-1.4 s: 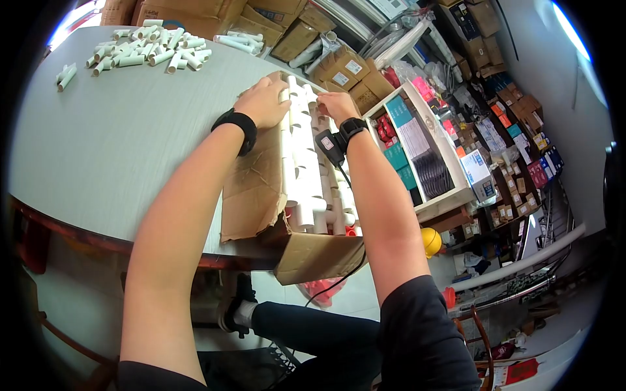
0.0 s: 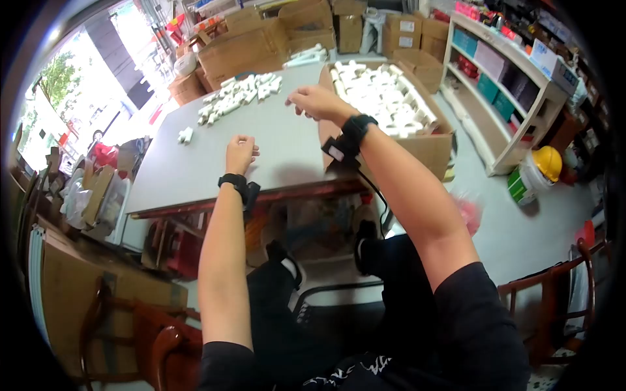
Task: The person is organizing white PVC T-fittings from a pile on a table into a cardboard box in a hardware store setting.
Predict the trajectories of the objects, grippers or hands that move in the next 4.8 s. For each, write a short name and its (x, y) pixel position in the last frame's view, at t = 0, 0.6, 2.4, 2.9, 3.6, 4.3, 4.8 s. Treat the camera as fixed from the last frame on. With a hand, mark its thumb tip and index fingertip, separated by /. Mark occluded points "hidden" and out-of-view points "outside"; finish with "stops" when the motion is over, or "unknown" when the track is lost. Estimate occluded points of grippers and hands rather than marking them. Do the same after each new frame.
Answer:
left hand: (253, 137)/(252, 141) (168, 169)/(170, 167) (183, 187)/(188, 189) (187, 185)/(189, 186) (180, 179)/(183, 180) (180, 145)/(179, 146) (192, 144)/(189, 143)
right hand: (293, 96)/(291, 106) (192, 200)/(212, 200) (326, 122)/(288, 71) (265, 111)/(244, 78) (252, 163)/(209, 112) (206, 135)/(203, 136) (213, 133)/(210, 136)

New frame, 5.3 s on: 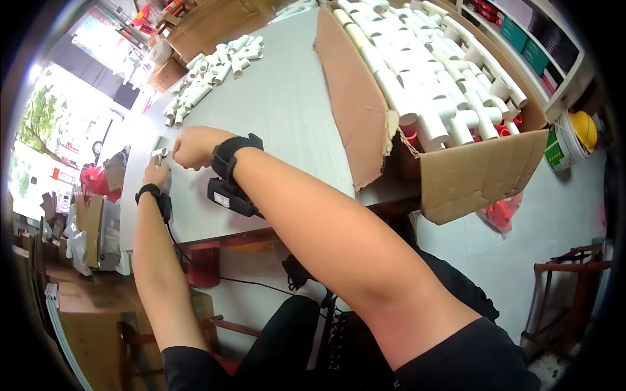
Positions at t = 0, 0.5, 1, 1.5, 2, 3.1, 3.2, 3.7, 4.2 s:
white PVC T-fitting: (160, 154) (163, 155) (153, 131) outside outside (395, 20) (392, 18) hidden hidden
left hand: (164, 163)/(156, 158) (162, 163)/(156, 164) (154, 145)/(148, 145) outside outside (355, 54)/(350, 51) (357, 55)/(349, 51) (359, 52)/(351, 47) (308, 68)/(312, 61)
right hand: (184, 155)/(188, 164) (194, 131)/(194, 137) (156, 121)/(159, 138) (169, 4)/outside outside (392, 12)/(402, 16) (392, 12)/(401, 16) outside/(402, 3) outside

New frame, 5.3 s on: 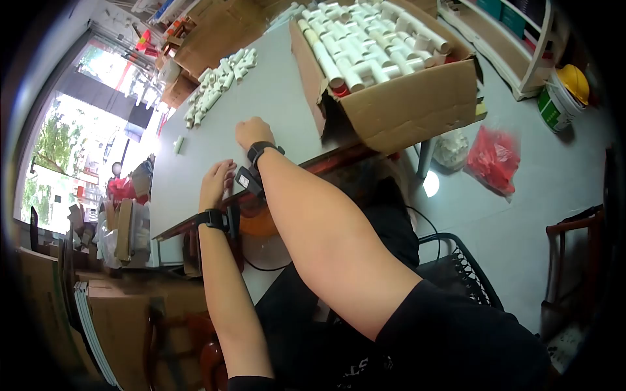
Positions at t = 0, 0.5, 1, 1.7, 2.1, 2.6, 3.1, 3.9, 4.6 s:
white PVC T-fitting: hidden hidden hidden hidden hidden (240, 83) (223, 104) (256, 95) (245, 50)
left hand: (225, 163)/(231, 162) (228, 160)/(235, 160) (221, 150)/(225, 152) (216, 85)/(223, 91) (218, 80)/(225, 86) (223, 78)/(232, 83) (224, 93)/(226, 96) (251, 112)/(248, 116) (241, 50)/(250, 58)
right hand: (244, 121)/(247, 129) (257, 107)/(260, 116) (237, 104)/(238, 120) (232, 87)/(239, 82) (237, 79)/(240, 73) (238, 77)/(242, 72) (230, 95)/(235, 89) (247, 113)/(258, 103) (247, 57)/(255, 46)

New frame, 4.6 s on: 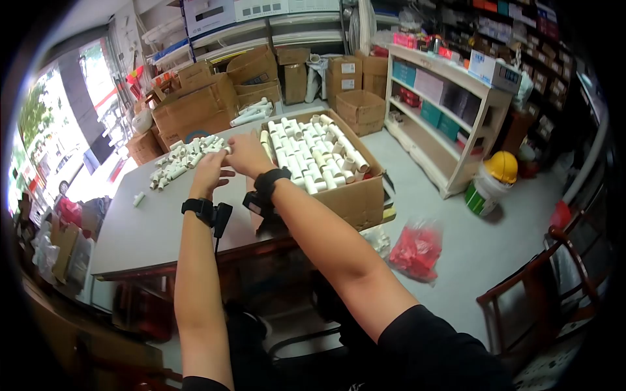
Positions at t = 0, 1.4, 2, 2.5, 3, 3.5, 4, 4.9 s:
white PVC T-fitting: (227, 149) (299, 136) (295, 139) (300, 137) (301, 138) hidden hidden hidden
left hand: (225, 149)/(228, 155) (261, 158)/(259, 157) (262, 165)/(259, 163) (263, 164)/(264, 159) (267, 163)/(265, 155) (268, 162)/(266, 155) (268, 161)/(264, 156) (276, 147)/(271, 134)
right hand: (226, 154)/(234, 147) (298, 148)/(297, 135) (296, 148)/(293, 136) (300, 146)/(299, 134) (298, 147)/(302, 134) (298, 145)/(300, 135) (298, 143)/(300, 135) (302, 134)/(300, 127)

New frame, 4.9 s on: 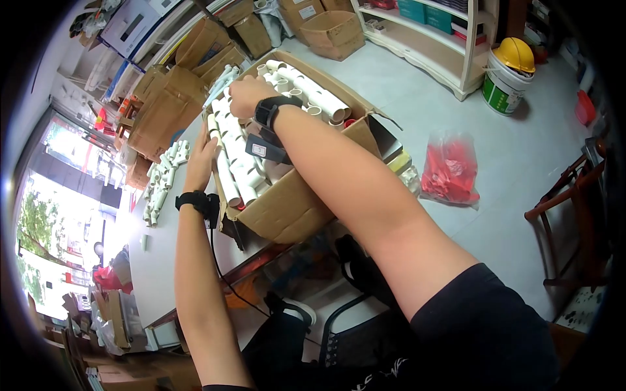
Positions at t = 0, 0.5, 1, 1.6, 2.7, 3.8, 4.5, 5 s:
left hand: (215, 139)/(208, 122) (201, 180)/(201, 170) (204, 182)/(208, 175) (208, 204)/(217, 200) (186, 265)/(188, 258) (145, 233)/(152, 229) (146, 212)/(157, 211) (142, 235)/(148, 232)
right hand: (239, 104)/(236, 96) (245, 95)/(241, 93) (253, 74)/(244, 73) (108, 183)/(110, 175) (191, 218)/(195, 216) (154, 207)/(159, 202) (150, 195)/(157, 198) (154, 222)/(157, 215)

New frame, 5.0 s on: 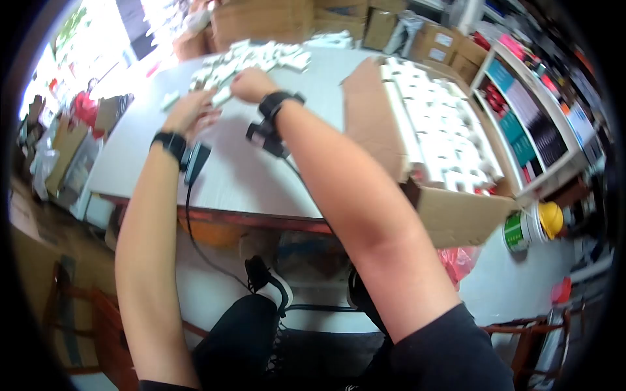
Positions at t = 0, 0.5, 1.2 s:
white PVC T-fitting: (222, 96) (334, 90) (459, 113)
left hand: (214, 88)/(217, 93) (326, 100)/(318, 90) (459, 111)/(453, 101)
right hand: (232, 89)/(237, 87) (365, 93)/(351, 80) (465, 103)/(462, 88)

